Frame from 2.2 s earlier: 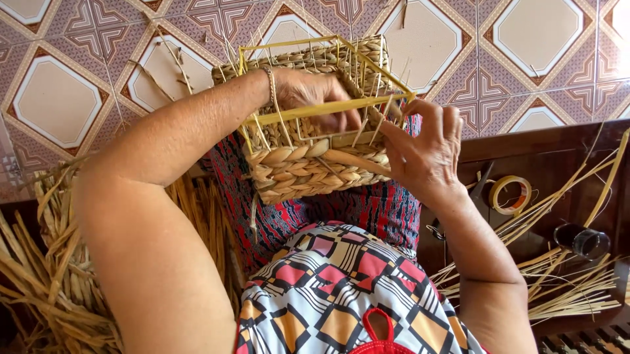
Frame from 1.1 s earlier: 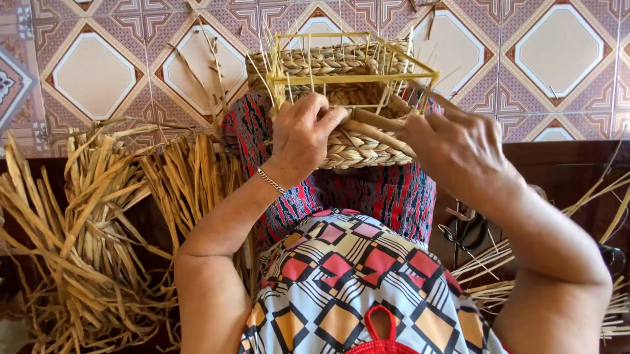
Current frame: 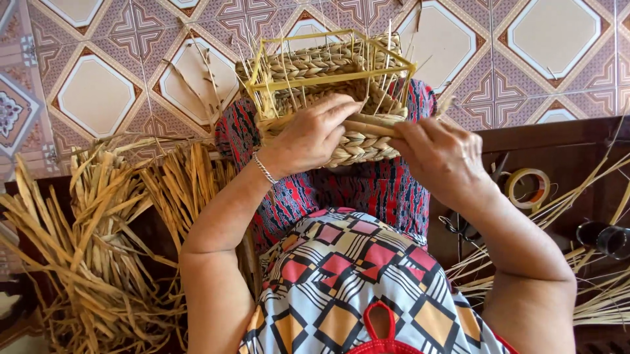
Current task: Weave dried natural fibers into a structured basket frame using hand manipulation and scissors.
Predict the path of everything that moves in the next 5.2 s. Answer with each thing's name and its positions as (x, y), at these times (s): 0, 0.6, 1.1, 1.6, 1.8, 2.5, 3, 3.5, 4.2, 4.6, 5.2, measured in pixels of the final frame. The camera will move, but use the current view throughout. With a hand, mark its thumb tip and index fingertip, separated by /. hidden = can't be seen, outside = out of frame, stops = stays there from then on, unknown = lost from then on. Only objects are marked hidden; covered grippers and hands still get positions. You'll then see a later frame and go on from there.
left hand: (346, 128)/(359, 105) (361, 125)/(353, 117) (362, 100)/(366, 76) (360, 117)/(368, 105) (367, 140)/(375, 113) (361, 115)/(360, 115) (375, 108)/(373, 87) (390, 139)/(383, 125) (378, 119)/(372, 120) (383, 95)/(394, 70) (385, 110)/(386, 93)
right hand: (391, 145)/(399, 135) (386, 107)/(401, 109) (394, 123)/(403, 122) (410, 138)/(415, 129) (404, 119)/(405, 118) (386, 106)/(407, 98) (411, 145)/(410, 133) (425, 103)/(424, 105) (381, 121)/(409, 106) (400, 135)/(408, 110) (408, 108)/(405, 101)

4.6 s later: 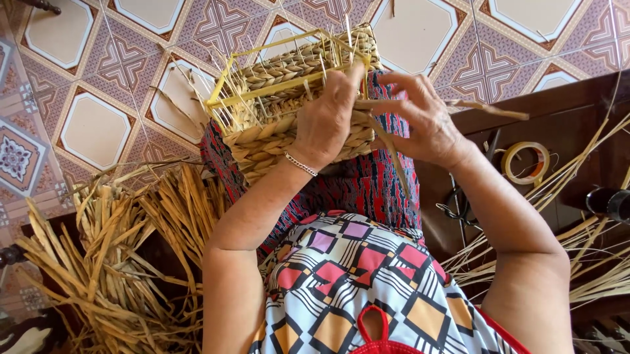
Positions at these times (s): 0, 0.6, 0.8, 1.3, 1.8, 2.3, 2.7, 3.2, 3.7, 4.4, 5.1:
woven basket with yellow wire frame: (293, 108) (295, 115) (295, 117) (292, 116) (321, 122) (319, 118) (292, 130) (292, 130) (285, 123) (293, 127) (291, 127)
thin dried fiber strand: hidden hidden hidden hidden hidden (198, 227) (184, 207) (354, 107) (399, 86) (408, 99) (418, 106)
left hand: (355, 91)/(360, 66) (361, 106)/(357, 89) (365, 116)/(358, 97) (359, 117)/(358, 101) (167, 117)/(174, 114) (193, 181)/(179, 184) (176, 180)/(177, 179) (296, 144)/(288, 128) (350, 122)/(348, 111) (350, 125)/(348, 136) (348, 129)/(352, 136)
right hand: (373, 130)/(376, 104) (383, 101)/(379, 94) (371, 112)/(371, 96) (389, 89)/(398, 86) (448, 74)/(445, 82) (502, 60)/(494, 70) (484, 90)/(481, 102) (395, 94)/(378, 76) (481, 59)/(482, 46) (370, 119)/(369, 115) (378, 112)/(381, 103)

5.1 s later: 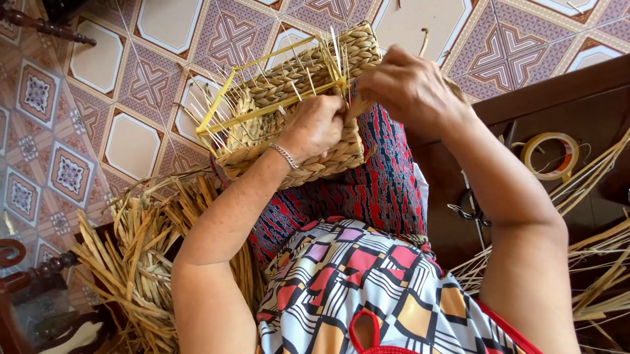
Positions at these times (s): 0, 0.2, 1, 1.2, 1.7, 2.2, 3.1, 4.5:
woven basket with yellow wire frame: (281, 118) (281, 118) (243, 101) (245, 95) (309, 105) (321, 111) (306, 112) (288, 114)
thin dried fiber strand: (404, 88) (406, 109) hidden hidden hidden hidden hidden hidden
left hand: (336, 117)/(341, 124) (357, 114)/(344, 127) (195, 78)/(188, 96) (171, 79)/(169, 98) (227, 125)/(226, 132) (248, 134)/(244, 136) (262, 136)/(261, 125) (191, 148)/(182, 146)
right hand: (363, 97)/(366, 87) (358, 108)/(364, 106) (340, 75)/(339, 76) (343, 64)/(343, 73) (388, 99)/(404, 76) (397, 140)/(415, 99) (278, 110)/(277, 116) (294, 119)/(310, 121)

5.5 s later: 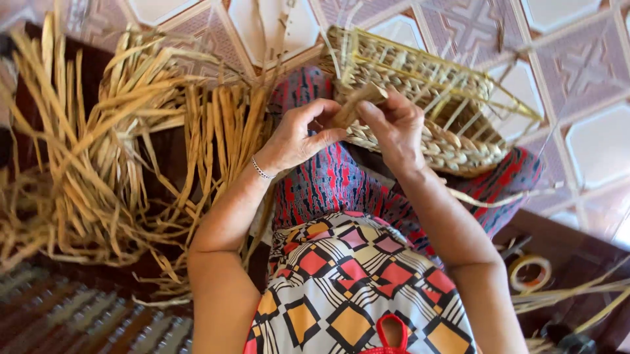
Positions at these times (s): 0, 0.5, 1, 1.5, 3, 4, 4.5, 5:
woven basket with yellow wire frame: (428, 113) (428, 113) (428, 113) (428, 113) (428, 113) (428, 113) (428, 113) (417, 106)
black scissors: (504, 256) (496, 246) (492, 241) (516, 288) (426, 158) (484, 271) (516, 258) (516, 258)
long wide dried fiber strand: (349, 110) (338, 123) (352, 131) (368, 155) (378, 185) (340, 159) (359, 170) (406, 120)
left hand: (341, 131)/(340, 114) (355, 85)/(359, 74) (368, 84)/(369, 76) (400, 82)/(400, 72) (410, 121)/(408, 127) (382, 78)/(390, 80) (408, 134)/(412, 112) (355, 87)/(352, 80)
right hand: (363, 106)/(358, 100) (528, 151)/(525, 148) (468, 260)/(482, 261) (511, 265)/(529, 266) (410, 172)/(423, 144) (474, 269)/(491, 277) (462, 117)/(448, 107) (601, 102)/(610, 86)

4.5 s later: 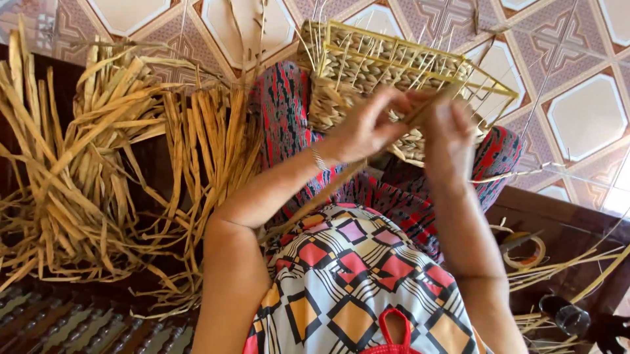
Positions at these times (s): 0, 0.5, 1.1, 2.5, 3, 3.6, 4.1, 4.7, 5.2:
long wide dried fiber strand: (356, 165) (398, 110) (446, 133) hidden hidden hidden hidden hidden hidden
left hand: (401, 125)/(403, 103) (344, 83)/(341, 76) (333, 100)/(332, 89) (358, 96)/(358, 88) (353, 78)/(354, 72) (361, 82)/(364, 86) (363, 116)/(360, 105) (359, 95)/(354, 98) (370, 76)/(381, 56)
right hand: (453, 102)/(439, 94) (588, 74)/(596, 58) (349, 92)/(359, 93) (388, 85)/(397, 90) (388, 110)/(402, 115) (396, 135)/(406, 127) (401, 84)/(404, 86) (372, 98)/(395, 96) (414, 116)/(434, 115)

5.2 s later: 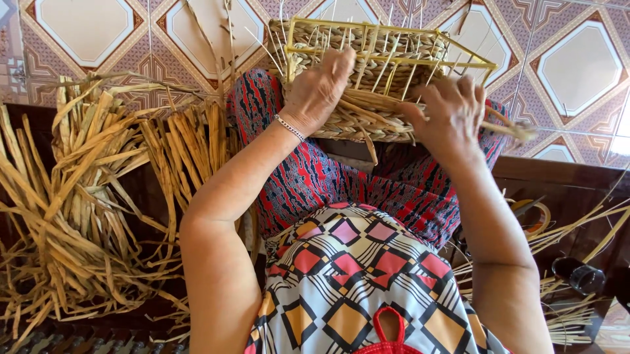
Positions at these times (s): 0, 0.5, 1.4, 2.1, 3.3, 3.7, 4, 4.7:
left hand: (344, 73)/(351, 53) (344, 94)/(358, 92) (342, 104)/(342, 105) (355, 77)/(360, 65) (365, 125)/(365, 109) (368, 110)/(366, 103) (361, 99)/(358, 95) (366, 99)/(376, 88)
right hand: (392, 108)/(413, 105) (369, 111)/(376, 105) (358, 95)/(383, 96) (503, 122)/(510, 130) (401, 83)/(407, 84) (388, 96)/(403, 91) (379, 102)/(402, 101) (396, 126)/(393, 112)

